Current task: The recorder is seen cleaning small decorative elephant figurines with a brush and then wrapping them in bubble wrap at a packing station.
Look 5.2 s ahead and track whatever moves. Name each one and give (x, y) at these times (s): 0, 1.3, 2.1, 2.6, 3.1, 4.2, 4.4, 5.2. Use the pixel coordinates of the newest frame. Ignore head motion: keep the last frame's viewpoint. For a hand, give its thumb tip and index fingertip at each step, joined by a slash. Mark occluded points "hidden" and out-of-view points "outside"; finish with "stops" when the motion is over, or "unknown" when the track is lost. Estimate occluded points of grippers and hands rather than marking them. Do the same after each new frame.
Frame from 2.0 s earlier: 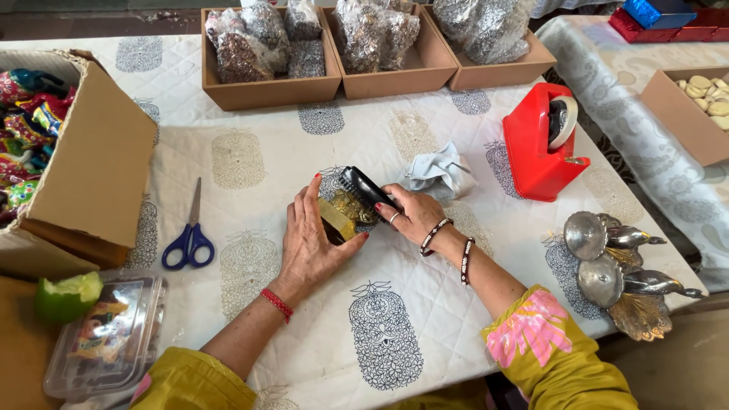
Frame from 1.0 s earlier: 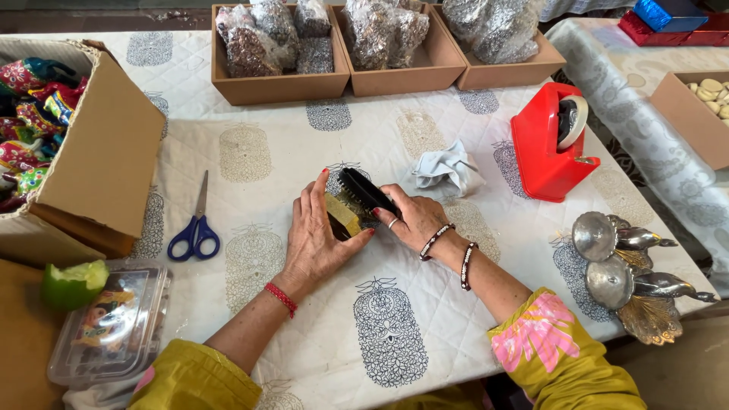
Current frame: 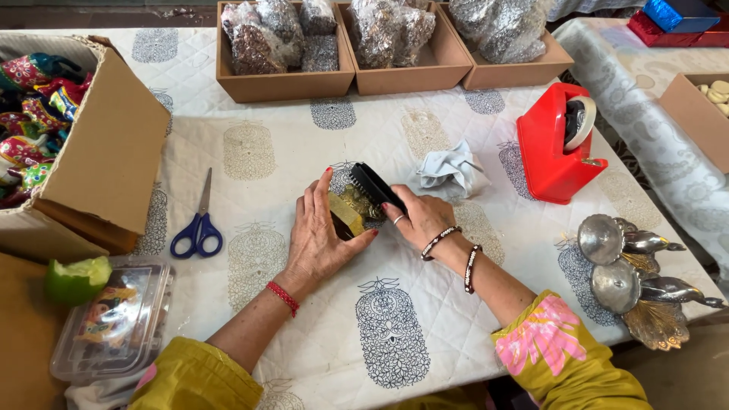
black cleaning brush: (376, 186) (374, 193) (378, 192) (391, 186) (366, 199) (367, 200) (389, 184) (394, 181)
left hand: (373, 237)/(327, 170) (372, 240)/(327, 173) (372, 240)/(328, 174) (369, 233)/(311, 173) (365, 230)/(318, 169) (369, 233)/(323, 170) stops
right hand: (385, 209)/(390, 194) (384, 216)/(389, 201) (387, 214)/(392, 200) (398, 205)/(408, 193) (380, 219)/(385, 205) (383, 223)/(390, 213) (394, 212)/(405, 202) (396, 209)/(406, 201)

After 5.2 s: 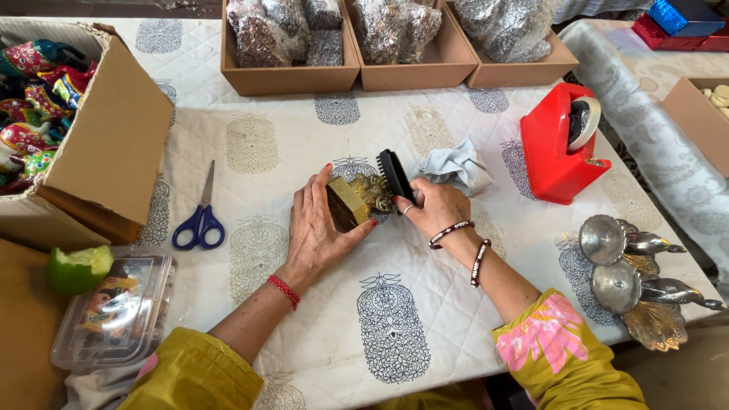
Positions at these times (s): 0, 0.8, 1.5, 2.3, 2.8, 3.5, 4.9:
black cleaning brush: (395, 177) (397, 176) (393, 177) (388, 180) (390, 175) (387, 182) (377, 191)
right hand: (396, 205)/(407, 197) (396, 205)/(407, 194) (392, 203)/(398, 191) (391, 209)/(393, 181) (394, 204)/(400, 177) (391, 202)/(397, 168) (385, 208)/(385, 181)

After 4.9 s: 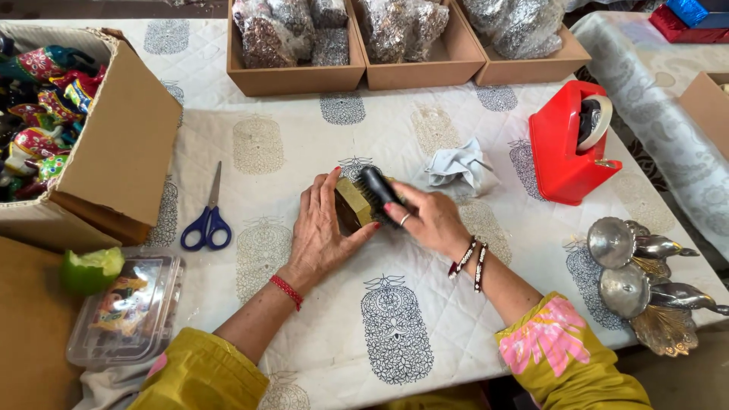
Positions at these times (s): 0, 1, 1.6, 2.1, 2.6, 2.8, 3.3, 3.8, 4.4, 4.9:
black cleaning brush: (382, 191) (400, 184) (384, 192) (376, 197) (379, 193) (390, 186) (378, 197) (388, 189) (389, 190) (380, 197)
right hand: (389, 208)/(389, 182) (401, 199)/(406, 174) (391, 209)/(392, 179) (389, 214)/(388, 185) (390, 210)/(390, 181) (395, 204)/(399, 177) (389, 213)/(390, 185) (392, 207)/(394, 182) (393, 207)/(397, 182) (387, 216)/(390, 186)

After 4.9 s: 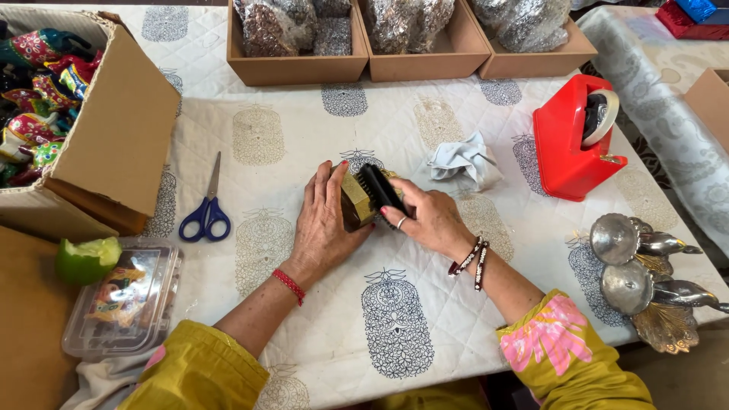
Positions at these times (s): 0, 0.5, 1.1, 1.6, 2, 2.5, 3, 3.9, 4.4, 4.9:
black cleaning brush: (380, 191) (379, 193) (398, 178) (406, 176) (405, 178) (406, 177) (401, 179) (387, 188) (383, 193) (400, 182)
right hand: (388, 210)/(391, 180) (386, 213)/(386, 182) (399, 198)/(403, 174) (404, 196)/(410, 171) (402, 198)/(408, 173) (405, 196)/(409, 171) (400, 198)/(406, 173) (393, 208)/(395, 180) (391, 212)/(390, 183) (399, 201)/(404, 175)

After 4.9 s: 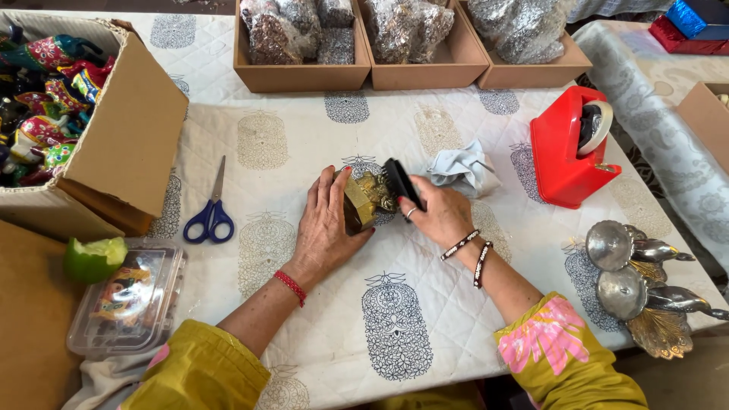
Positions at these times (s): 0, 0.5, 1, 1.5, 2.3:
black cleaning brush: (401, 186) (406, 183) (390, 192) (380, 198) (381, 197)
right hand: (399, 204)/(405, 179) (403, 201)/(406, 177) (394, 210)/(395, 183) (389, 217)/(385, 189) (390, 216)/(393, 187)

